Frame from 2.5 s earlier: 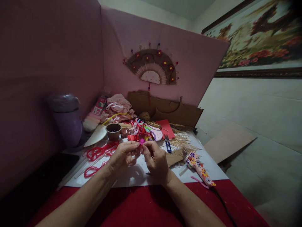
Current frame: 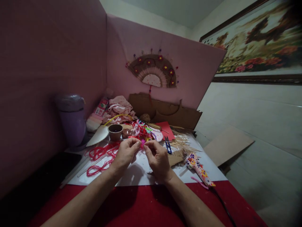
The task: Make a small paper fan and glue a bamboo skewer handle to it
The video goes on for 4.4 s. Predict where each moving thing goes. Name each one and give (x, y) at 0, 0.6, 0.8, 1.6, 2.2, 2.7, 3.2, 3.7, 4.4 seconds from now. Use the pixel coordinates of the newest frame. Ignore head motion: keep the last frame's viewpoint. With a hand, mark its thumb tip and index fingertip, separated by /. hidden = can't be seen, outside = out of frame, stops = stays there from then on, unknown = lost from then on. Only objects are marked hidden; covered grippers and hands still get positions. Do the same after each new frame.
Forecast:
left hand: (143, 141)/(140, 146) (137, 144)/(138, 146) (141, 139)/(138, 150) unknown

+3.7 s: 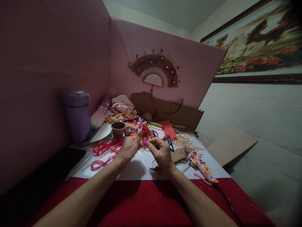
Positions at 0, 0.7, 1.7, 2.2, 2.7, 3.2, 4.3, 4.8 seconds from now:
left hand: (143, 132)/(142, 145) (145, 134)/(142, 140) (142, 138)/(144, 137) stops

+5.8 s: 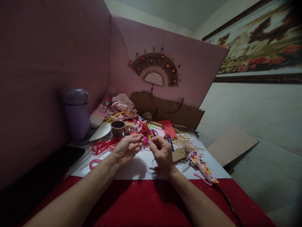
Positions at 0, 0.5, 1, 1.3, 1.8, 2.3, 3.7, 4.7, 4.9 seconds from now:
left hand: (142, 138)/(143, 135) (141, 138)/(143, 135) (142, 138)/(143, 136) (142, 138)/(144, 135) (142, 139)/(144, 135) (142, 139)/(143, 135) (144, 140)/(144, 137) (145, 135)/(146, 140) (147, 136)/(143, 144)

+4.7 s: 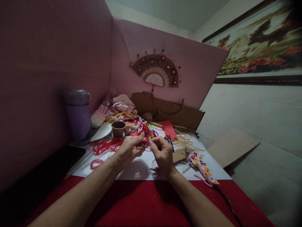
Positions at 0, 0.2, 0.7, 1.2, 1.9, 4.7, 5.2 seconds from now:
small magenta craft ornament: (147, 143) (147, 141) (146, 140) (145, 141) (146, 140) (148, 141) (145, 136)
left hand: (146, 135)/(147, 141) (148, 137)/(144, 144) (149, 140)/(146, 145) (144, 135)/(143, 137) (150, 138)/(143, 146) (152, 140)/(147, 144) (149, 134)/(144, 139)
right hand: (150, 141)/(150, 145) (148, 142)/(149, 146) (148, 143)/(148, 146) (149, 142)/(149, 145) (148, 142)/(148, 144) (185, 195)/(177, 185) (145, 143)/(146, 143)

